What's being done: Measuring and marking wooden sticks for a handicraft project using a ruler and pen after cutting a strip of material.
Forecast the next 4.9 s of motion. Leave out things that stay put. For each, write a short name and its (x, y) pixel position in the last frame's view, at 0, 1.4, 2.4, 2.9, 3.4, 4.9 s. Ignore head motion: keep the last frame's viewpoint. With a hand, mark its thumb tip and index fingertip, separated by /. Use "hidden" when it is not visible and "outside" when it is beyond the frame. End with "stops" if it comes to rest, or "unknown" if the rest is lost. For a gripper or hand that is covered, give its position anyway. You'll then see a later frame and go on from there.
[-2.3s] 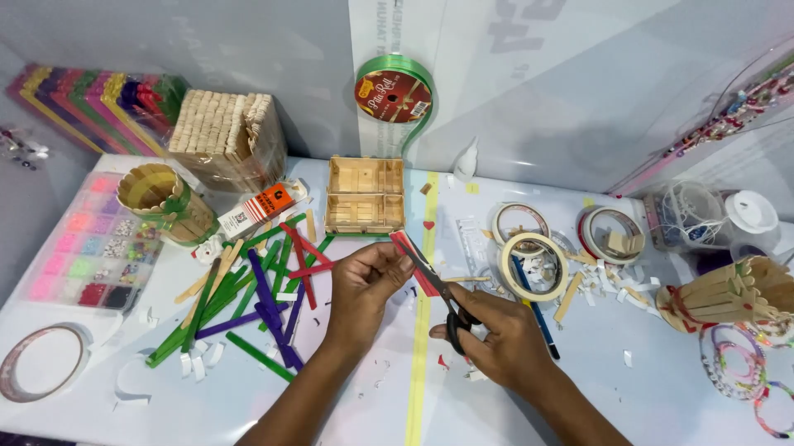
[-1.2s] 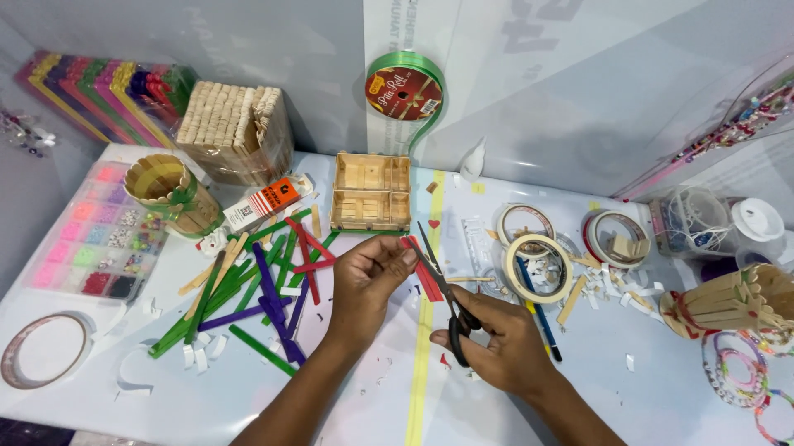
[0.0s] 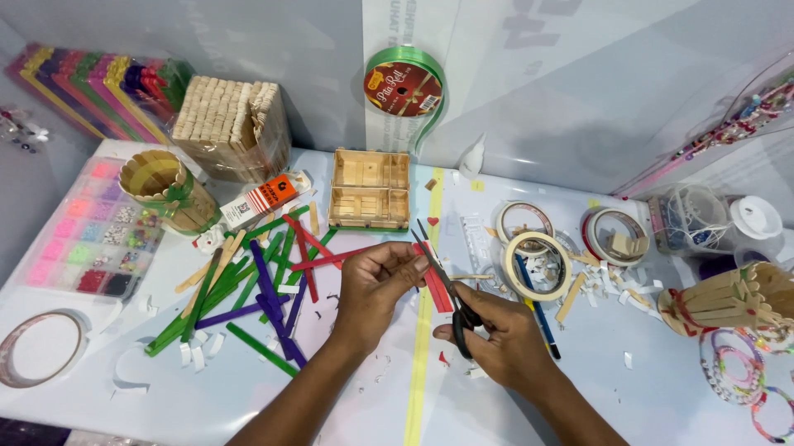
red craft stick strip with pale back: (434, 280) (438, 285) (443, 288) (436, 291) (430, 283) (446, 296)
right hand: (439, 336)/(451, 281) (436, 335)/(454, 277) (438, 330)/(456, 276) (436, 340)/(446, 281) (438, 341)/(443, 284) (454, 334)/(434, 304)

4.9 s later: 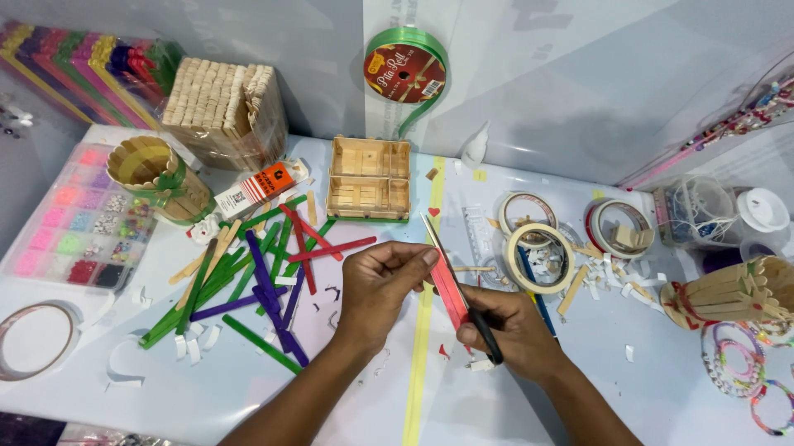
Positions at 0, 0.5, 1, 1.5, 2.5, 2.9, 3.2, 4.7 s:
black-handled scissors: (462, 297) (460, 295) (462, 294) (463, 301) (456, 297) (455, 298) (455, 294) (476, 275)
red craft stick strip with pale back: (448, 290) (446, 290) (447, 291) (448, 293) (443, 292) (441, 292) (441, 290) (399, 311)
left hand: (433, 255)/(436, 253) (432, 252)/(435, 252) (432, 254)/(435, 254) (434, 255)/(437, 255) (432, 252)/(434, 253) (432, 251)/(434, 250) (431, 250)/(433, 249) (432, 269)/(432, 272)
right hand: (456, 328)/(435, 297) (450, 325)/(437, 314) (455, 326)/(434, 299) (445, 346)/(429, 300) (433, 330)/(422, 295) (433, 329)/(422, 300) (433, 327)/(423, 302) (481, 282)/(487, 242)

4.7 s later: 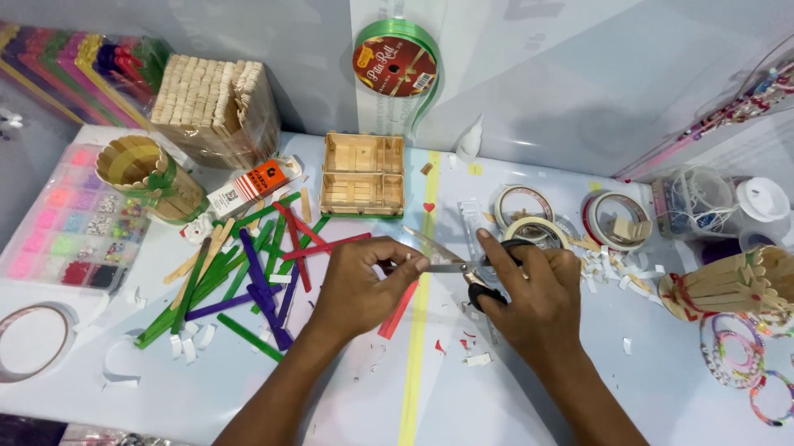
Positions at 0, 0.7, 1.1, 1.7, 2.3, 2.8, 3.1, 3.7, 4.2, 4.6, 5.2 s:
black-handled scissors: (469, 270) (618, 236) (683, 288) (644, 257) (552, 257) (542, 270) (541, 255) stops
red craft stick strip with pale back: (398, 310) (398, 310) (398, 310) (398, 310) (403, 292) (404, 303) (435, 329) (429, 341) (396, 318) stops
tiny red heart cutout: hidden hidden (396, 254) (396, 254) (396, 254) (396, 254) (396, 254) (396, 254) (396, 254) (397, 252) (420, 228)
left hand: (425, 265)/(425, 268) (479, 282)/(477, 269) (638, 308)/(662, 274) (621, 347)/(653, 335) (406, 304)/(395, 291) (413, 304)/(410, 303) (450, 329)/(444, 327) (402, 346)/(398, 357) (354, 322)/(367, 317) (351, 326)/(363, 310) (352, 324)/(362, 311)
right hand: (475, 277)/(481, 237) (572, 249)/(604, 213) (628, 269)/(661, 238) (592, 267)/(605, 236) (524, 274)/(560, 267) (538, 267)/(549, 272) (457, 334)/(452, 318) (466, 324)/(460, 332) (435, 287)/(434, 277) (400, 259)/(394, 250) (428, 215)/(424, 212)

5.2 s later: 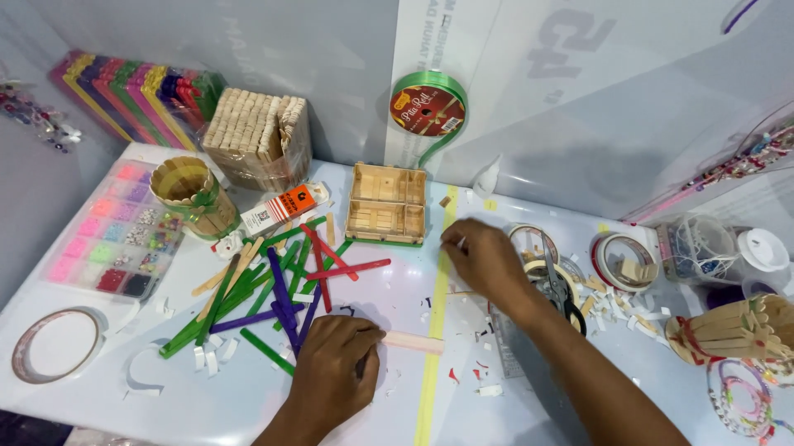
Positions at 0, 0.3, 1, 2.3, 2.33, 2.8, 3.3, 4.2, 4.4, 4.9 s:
red craft stick strip with pale back: (409, 342) (410, 341) (410, 340) (409, 324) (408, 325) (413, 323) stops
tiny red heart cutout: (438, 257) (448, 247) (451, 241) (449, 247) stops
left hand: (372, 345)/(383, 333) (371, 344)/(382, 334) (373, 344)/(382, 332) (408, 323)/(381, 322) (407, 323)/(381, 322) (403, 324)/(385, 321) (398, 358)/(399, 327) (412, 350)/(414, 323) (402, 353)/(402, 323) (400, 353)/(401, 322)
right hand: (447, 245)/(443, 242) (460, 231)/(452, 223) (448, 244)/(441, 237) (416, 336)/(418, 327) (418, 338)/(418, 326) (425, 337)/(422, 326) (433, 339)/(428, 326) (431, 334)/(429, 323) (441, 334)/(438, 323) (444, 334)/(440, 323)

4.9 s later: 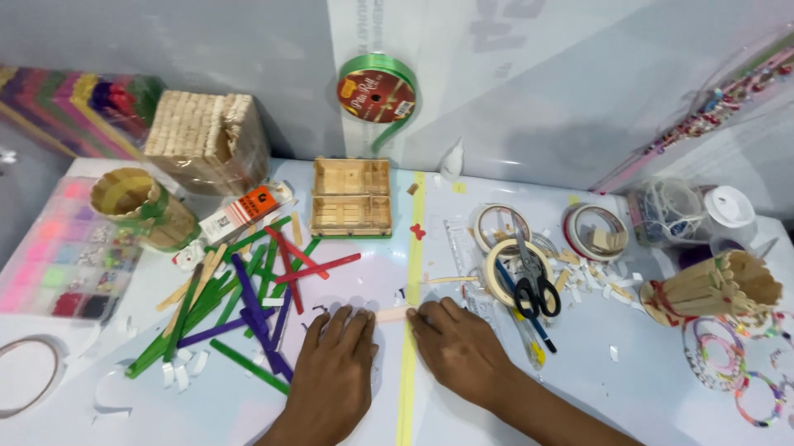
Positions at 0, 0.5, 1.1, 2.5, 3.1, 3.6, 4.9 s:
small white glue bottle: (453, 160) (453, 160) (461, 157) (423, 269) (396, 279) (372, 309) (391, 285)
small white paper scrap: hidden hidden hidden hidden hidden (590, 262) (411, 274)
left hand: (373, 348)/(372, 316) (372, 326)/(368, 305) (262, 251)/(267, 241) (432, 284)/(440, 270) (391, 287)/(420, 288) (361, 313)/(382, 332) (397, 283)/(411, 290)
right hand: (415, 324)/(411, 313) (448, 177)/(484, 163) (456, 162)/(466, 169) (564, 252)/(546, 237) (543, 277)/(546, 266) (584, 274)/(585, 258) (425, 272)/(403, 261)

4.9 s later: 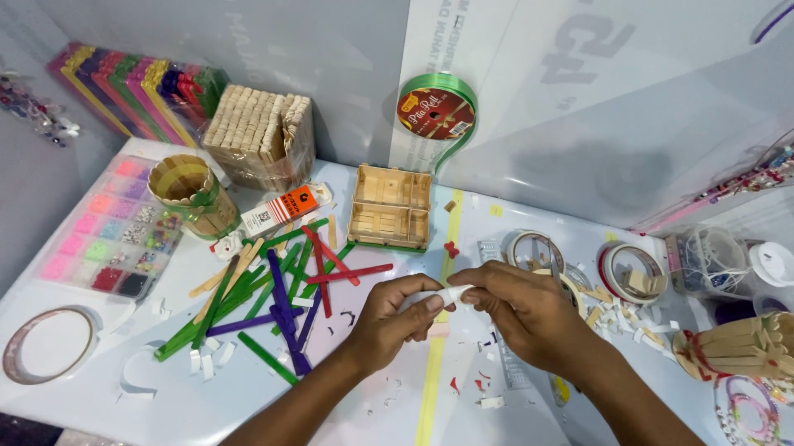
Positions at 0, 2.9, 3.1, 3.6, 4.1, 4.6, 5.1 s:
red craft stick strip with pale back: (432, 330) (426, 329) (428, 329) (428, 339) (442, 316) (455, 317) (456, 328)
small white glue bottle: (428, 301) (721, 269) stops
left hand: (439, 300)/(450, 309) (425, 337)/(406, 333) (420, 339)/(397, 336) (425, 345)/(413, 325) (436, 321)/(437, 318) (433, 314)/(438, 314) (449, 326)/(434, 332)
right hand: (472, 294)/(452, 280) (687, 261)/(712, 237) (545, 310)/(550, 290) (435, 345)/(441, 338) (459, 322)/(457, 320) (474, 313)/(467, 314) (464, 330)/(464, 332)

